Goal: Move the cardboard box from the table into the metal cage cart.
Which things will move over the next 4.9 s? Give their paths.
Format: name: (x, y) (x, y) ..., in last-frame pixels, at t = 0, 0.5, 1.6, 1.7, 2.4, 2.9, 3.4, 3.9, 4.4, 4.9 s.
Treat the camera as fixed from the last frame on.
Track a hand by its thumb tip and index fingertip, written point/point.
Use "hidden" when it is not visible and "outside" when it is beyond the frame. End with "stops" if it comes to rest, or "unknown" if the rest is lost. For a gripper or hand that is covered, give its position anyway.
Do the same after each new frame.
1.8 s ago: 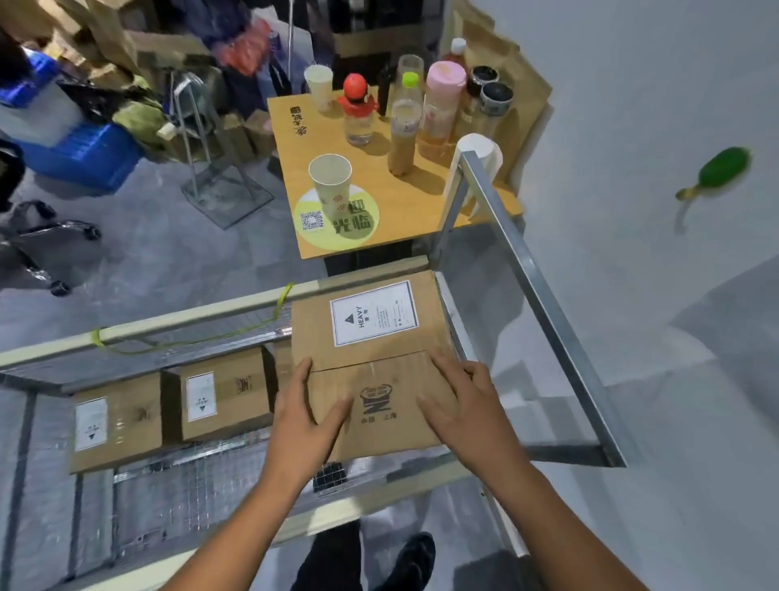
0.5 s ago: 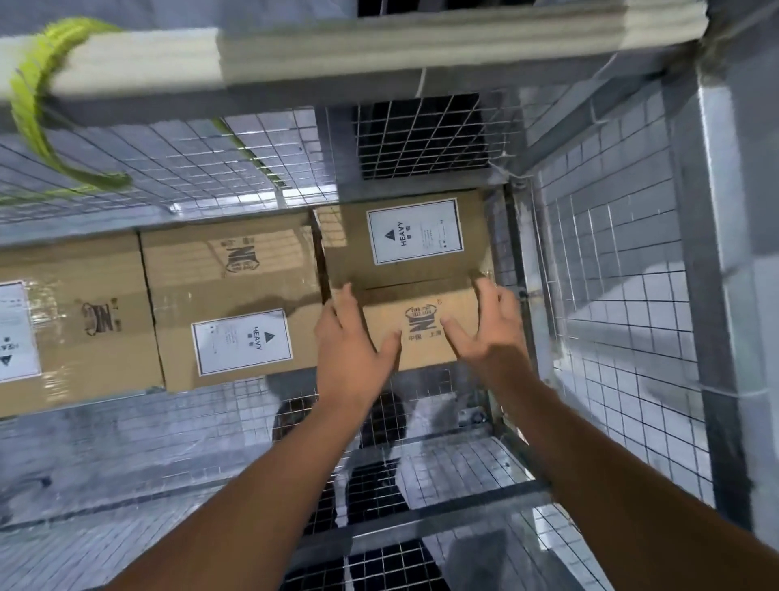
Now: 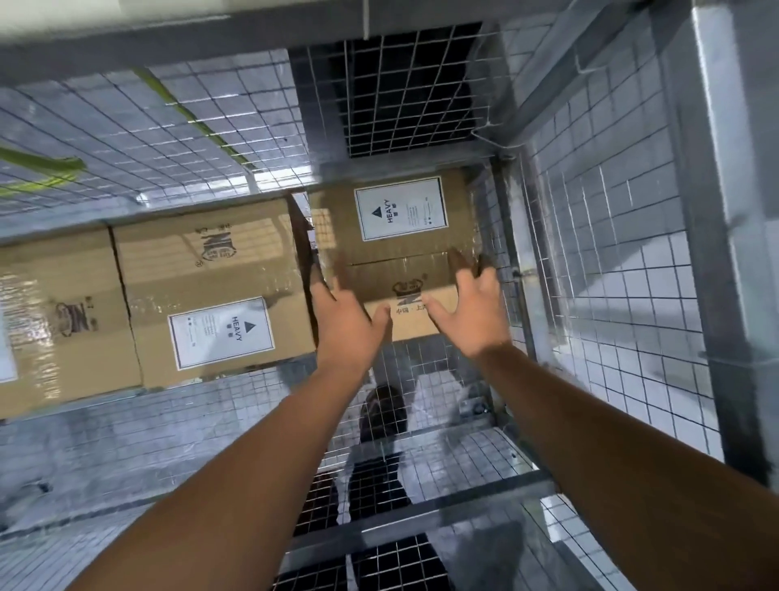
left hand: (385, 301)/(355, 303) (326, 384)/(274, 311) unknown
right hand: (425, 298)/(451, 279) (389, 373)/(421, 297) unknown

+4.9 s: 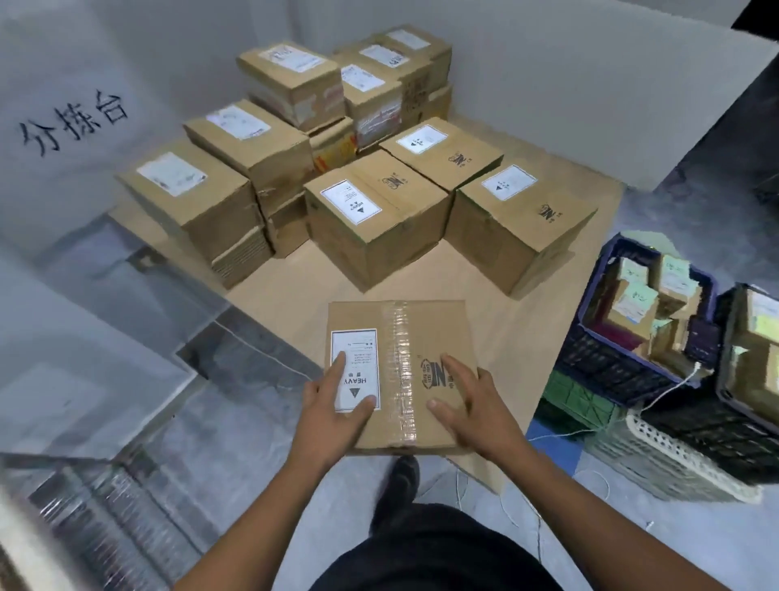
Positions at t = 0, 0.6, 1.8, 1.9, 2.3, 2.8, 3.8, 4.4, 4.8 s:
cardboard box with HEAVY label: (399, 374) (97, 556) outside outside outside outside outside stops
left hand: (372, 398)/(342, 351) outside outside outside outside outside outside outside outside
right hand: (428, 403)/(441, 354) (166, 539)/(143, 461) outside outside outside outside outside outside outside/(90, 565)

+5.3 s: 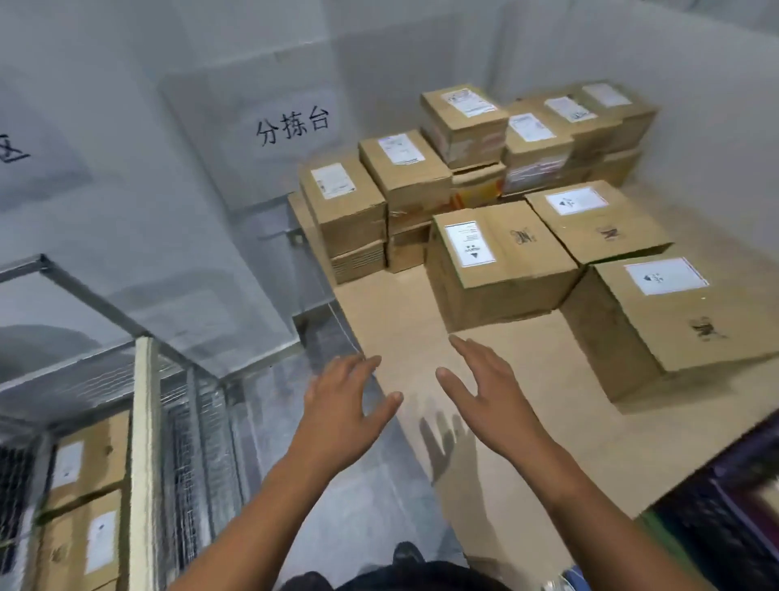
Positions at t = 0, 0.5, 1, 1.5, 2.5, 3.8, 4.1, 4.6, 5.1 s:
cardboard box with HEAVY label: (502, 256) (502, 256) (488, 275) (470, 312) (447, 370) outside outside outside outside
left hand: (399, 390)/(378, 356) (513, 318)/(506, 294) (503, 267)/(509, 246) (486, 317)/(493, 294) (423, 372)/(423, 316) outside outside outside outside
right hand: (443, 367)/(452, 333) (576, 343)/(597, 328) (528, 317)/(561, 315) (496, 342)/(529, 333) (444, 401)/(486, 366) outside outside outside outside

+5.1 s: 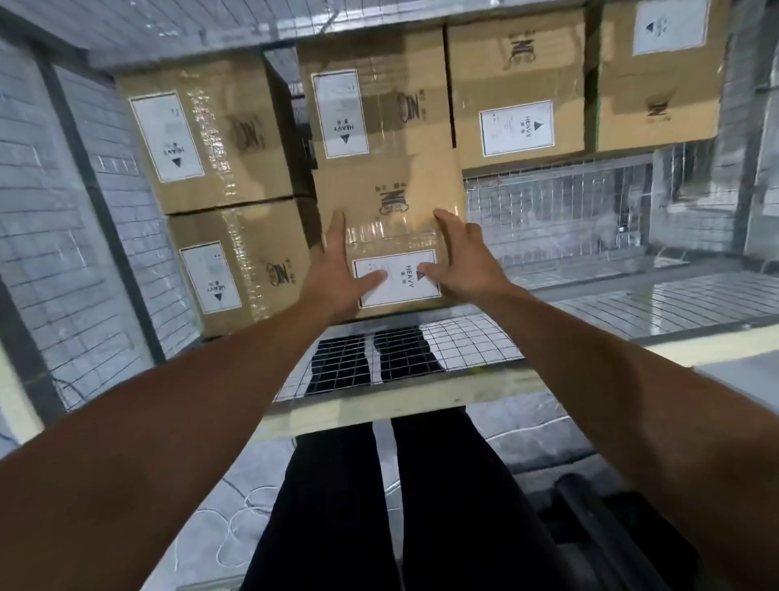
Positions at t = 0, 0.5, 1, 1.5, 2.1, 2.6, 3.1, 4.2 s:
cardboard box with HEAVY label: (392, 234) (389, 237) (390, 244) (401, 247) stops
left hand: (386, 273)/(336, 207) (381, 276)/(344, 218) (376, 256)/(346, 203) (659, 502)/(558, 210) unknown
right hand: (420, 270)/(438, 211) (415, 266)/(421, 208) (436, 255)/(450, 217) (776, 466)/outside unknown

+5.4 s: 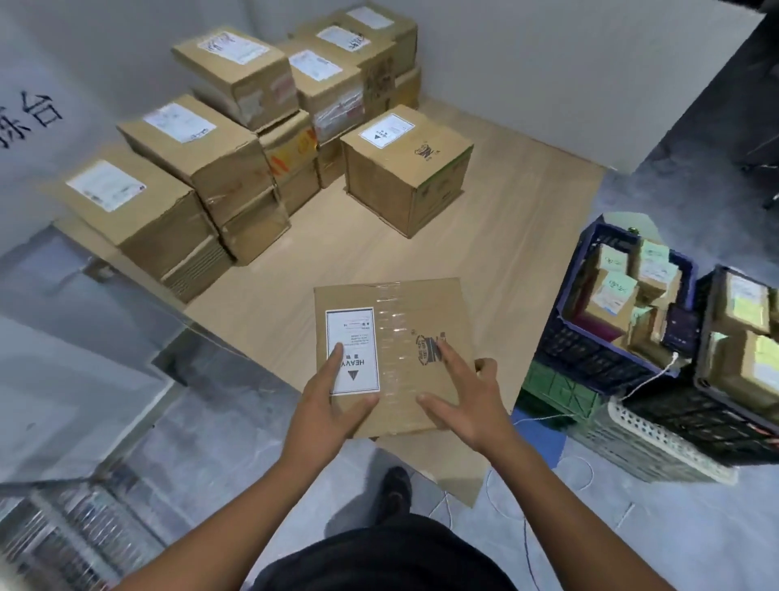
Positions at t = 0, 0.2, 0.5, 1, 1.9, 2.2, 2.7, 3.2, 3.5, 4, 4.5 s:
cardboard box with HEAVY label: (396, 356) (314, 380) (105, 472) outside outside outside outside outside outside stops
left hand: (377, 397)/(342, 342) (288, 439)/(235, 388) (34, 585)/outside outside outside outside outside outside outside outside outside
right hand: (420, 395)/(441, 338) (336, 424)/(352, 355) (124, 509)/(106, 434) outside outside outside outside outside outside outside (70, 302)/(72, 263)

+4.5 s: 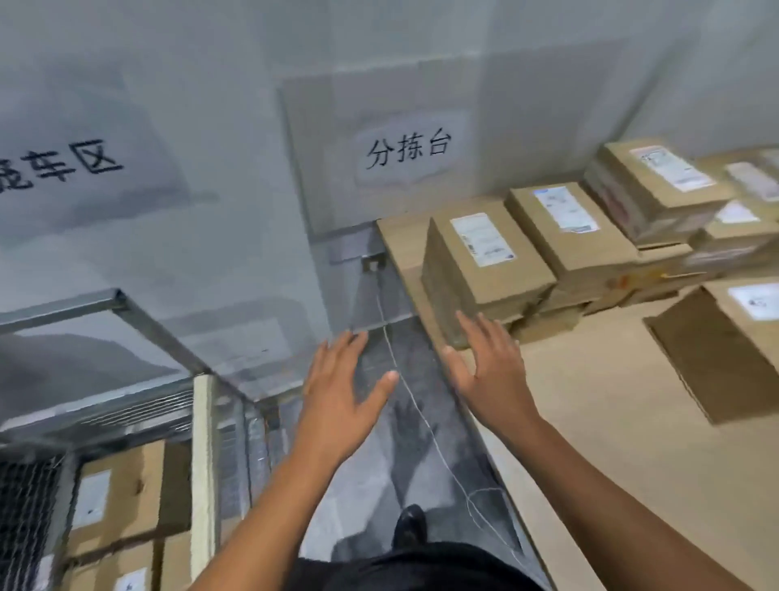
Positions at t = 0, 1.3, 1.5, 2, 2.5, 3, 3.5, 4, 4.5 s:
cardboard box with HEAVY label: (728, 341) outside outside outside (765, 465) (723, 482) (458, 462) (203, 426) (58, 425)
left hand: (392, 374)/(364, 332) outside outside (723, 443)/(736, 432) (658, 463)/(665, 401) (635, 480)/(604, 399) (429, 480)/(390, 418) (210, 454)/(157, 426) (75, 478)/outside
right hand: (448, 351)/(459, 314) outside outside (755, 491)/outside (728, 511)/outside (714, 514)/(759, 484) (493, 480)/(517, 424) (264, 425)/(282, 362) (153, 409)/(120, 373)

